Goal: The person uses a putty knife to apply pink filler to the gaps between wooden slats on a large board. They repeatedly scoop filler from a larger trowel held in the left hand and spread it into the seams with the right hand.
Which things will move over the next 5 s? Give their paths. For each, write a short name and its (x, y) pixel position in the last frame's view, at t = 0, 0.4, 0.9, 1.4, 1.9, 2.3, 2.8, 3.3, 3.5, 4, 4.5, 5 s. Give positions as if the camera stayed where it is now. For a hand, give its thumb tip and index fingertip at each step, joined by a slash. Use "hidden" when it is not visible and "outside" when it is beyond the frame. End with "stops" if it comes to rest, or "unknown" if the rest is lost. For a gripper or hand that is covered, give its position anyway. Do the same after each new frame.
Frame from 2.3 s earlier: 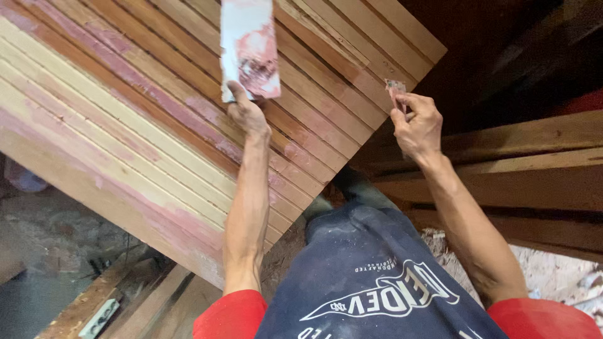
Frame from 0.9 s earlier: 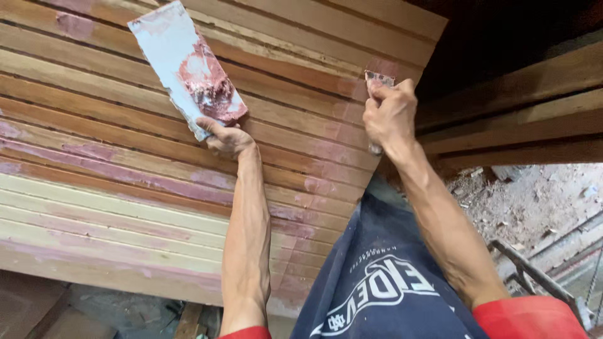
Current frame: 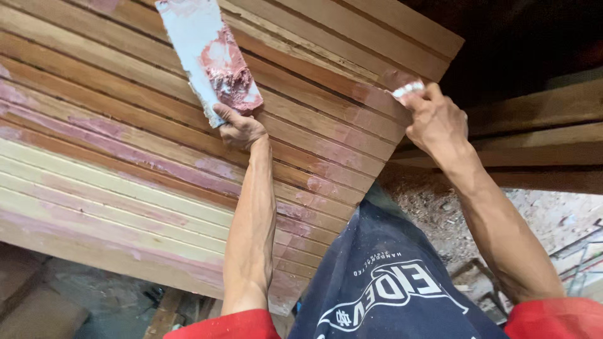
white rectangular filler palette: (209, 58) (207, 56) (206, 56) (208, 58) (219, 67) (216, 69) (209, 58) (205, 60) (180, 58) (176, 49) (183, 61) (181, 53)
small putty knife: (413, 98) (368, 84) (362, 88) (343, 77) (358, 56) (409, 81) (395, 90) (336, 73) (329, 71) (308, 58) (321, 41) (413, 84)
left hand: (214, 104)/(236, 115) (213, 104)/(231, 112) (213, 105)/(238, 115) (214, 107)/(228, 110) (219, 102)/(243, 114) (217, 106)/(224, 105) (216, 105)/(237, 112) (205, 112)/(214, 103) (179, 116)/(188, 102) (175, 104)/(192, 94) (178, 103)/(192, 93) (181, 99)/(195, 90)
right hand: (419, 116)/(405, 100) (358, 96)/(360, 78) (357, 99)/(358, 81) (336, 87)/(338, 74) (364, 75)/(349, 61) (423, 97)/(400, 86) (392, 105)/(382, 87) (330, 86)/(326, 68) (324, 85)/(323, 67) (302, 73)/(302, 57) (348, 59)/(322, 51) (425, 106)/(406, 95)

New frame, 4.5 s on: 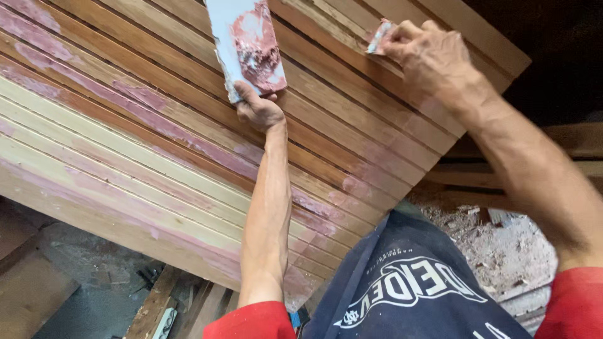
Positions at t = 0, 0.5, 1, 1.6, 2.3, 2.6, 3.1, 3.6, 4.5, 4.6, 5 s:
white rectangular filler palette: (245, 40) (244, 31) (398, 127) (377, 111) (335, 131) (354, 114) (337, 112) (231, 38) (232, 34) (234, 32) (238, 42)
small putty knife: (391, 40) (476, 97) (428, 181) (472, 160) (481, 160) (392, 194) (380, 195) (382, 57) (363, 51) (363, 48) (370, 13)
left hand: (235, 81)/(244, 74) (236, 78)/(246, 71) (351, 161)/(364, 142) (323, 167)/(330, 131) (289, 186)/(299, 146) (308, 166)/(330, 149) (302, 164)/(318, 159) (225, 86)/(229, 79) (233, 81)/(234, 75) (235, 83)/(234, 76) (236, 77)/(237, 72)
right hand: (416, 63)/(389, 51) (484, 122)/(465, 108) (423, 189)/(433, 182) (475, 158)/(482, 115) (483, 168)/(472, 137) (397, 201)/(389, 197) (381, 208)/(375, 194) (373, 70)/(380, 48) (356, 62)/(356, 43) (353, 66)/(353, 51) (397, 26)/(369, 23)

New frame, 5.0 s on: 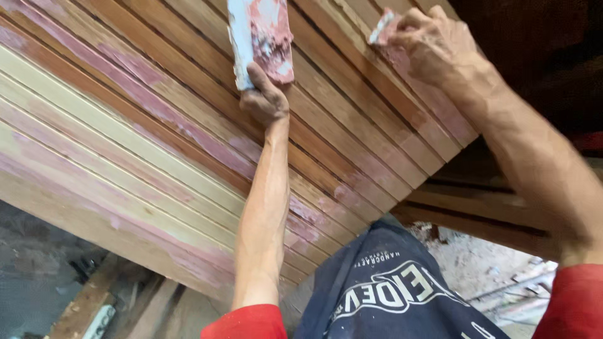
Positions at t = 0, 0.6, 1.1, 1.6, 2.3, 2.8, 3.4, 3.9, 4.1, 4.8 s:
white rectangular filler palette: (260, 31) (263, 48) (264, 41) (263, 35) (263, 29) (264, 33) (263, 33) (264, 38) (263, 40) (259, 34)
small putty knife: (394, 32) (439, 53) (387, 15) (383, 6) outside (396, 25) (416, 50) (398, 39) (416, 61) (438, 63)
right hand: (417, 50)/(390, 41) (461, 59)/(444, 50) (417, 2)/(382, 13) outside outside (423, 36)/(392, 34) (443, 52)/(416, 60) (415, 55)/(391, 46) (438, 80)/(410, 71) (448, 84)/(431, 69)

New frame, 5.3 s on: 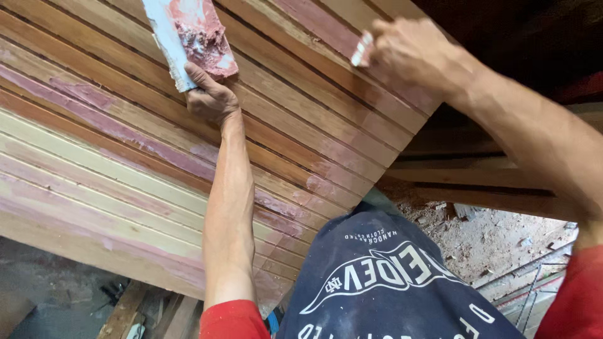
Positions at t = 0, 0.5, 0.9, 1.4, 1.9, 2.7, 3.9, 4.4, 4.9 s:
white rectangular filler palette: (190, 35) (185, 25) (190, 35) (186, 31) (221, 109) (229, 145) (216, 126) (240, 126) (144, 33)
small putty knife: (372, 51) (416, 73) (418, 54) (417, 84) (301, 185) (290, 218) (318, 179) (299, 160) outside
left hand: (188, 64)/(205, 76) (188, 65)/(199, 69) (188, 69)/(192, 68) (185, 68)/(195, 70) (188, 168)/(199, 144) (219, 200)/(244, 187) (193, 193)/(230, 170) (206, 182)/(229, 154) (170, 78)/(192, 75)
right hand: (393, 65)/(371, 57) (430, 78)/(406, 80) (445, 58)/(411, 63) (438, 100)/(412, 90) (318, 197)/(305, 185) (298, 232)/(287, 219) (325, 196)/(314, 188) (328, 174)/(299, 173) outside

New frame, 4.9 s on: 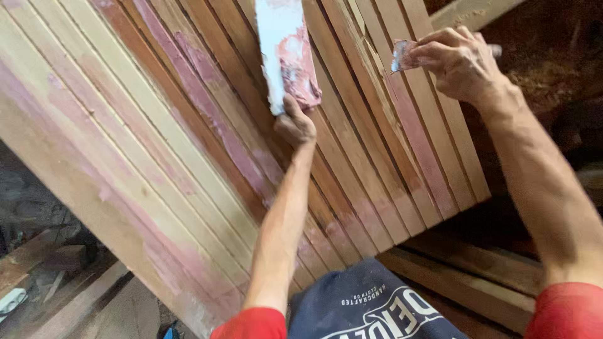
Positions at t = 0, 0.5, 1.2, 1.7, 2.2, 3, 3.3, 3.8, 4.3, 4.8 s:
small putty knife: (417, 56) (381, 24) (386, 33) (390, 34) (396, 22) (388, 35) (392, 21) (408, 49) (412, 49) (420, 81)
left hand: (287, 93)/(294, 97) (295, 91)/(302, 100) (298, 90)/(305, 98) stops
right hand: (424, 62)/(412, 62) (397, 13)/(383, 31) (404, 27)/(387, 43) (407, 29)/(391, 44) (408, 31)/(394, 36) (408, 31)/(392, 44) (405, 23)/(394, 27) (422, 52)/(405, 58) (427, 57)/(411, 59) (435, 87)/(413, 89)

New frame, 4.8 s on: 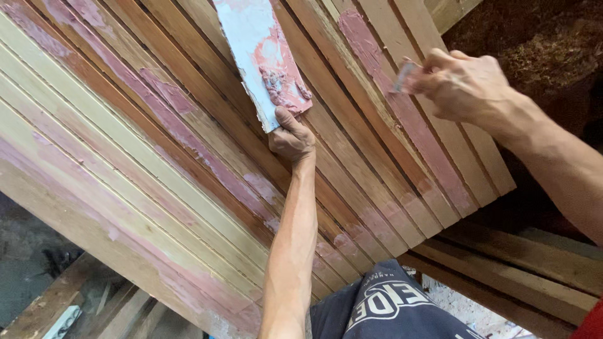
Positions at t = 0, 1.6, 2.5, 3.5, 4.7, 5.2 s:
small putty knife: (415, 78) outside (360, 7) (373, 31) (397, 96) (345, 52)
left hand: (279, 108)/(287, 117) (280, 108)/(277, 106) (280, 106)/(277, 105) (281, 106)/(278, 106) (281, 105)/(276, 103) (282, 106)/(282, 106)
right hand: (433, 85)/(407, 88) outside (368, 28)/(360, 15) (394, 21)/(373, 36) (403, 109)/(404, 95) (352, 66)/(351, 52)

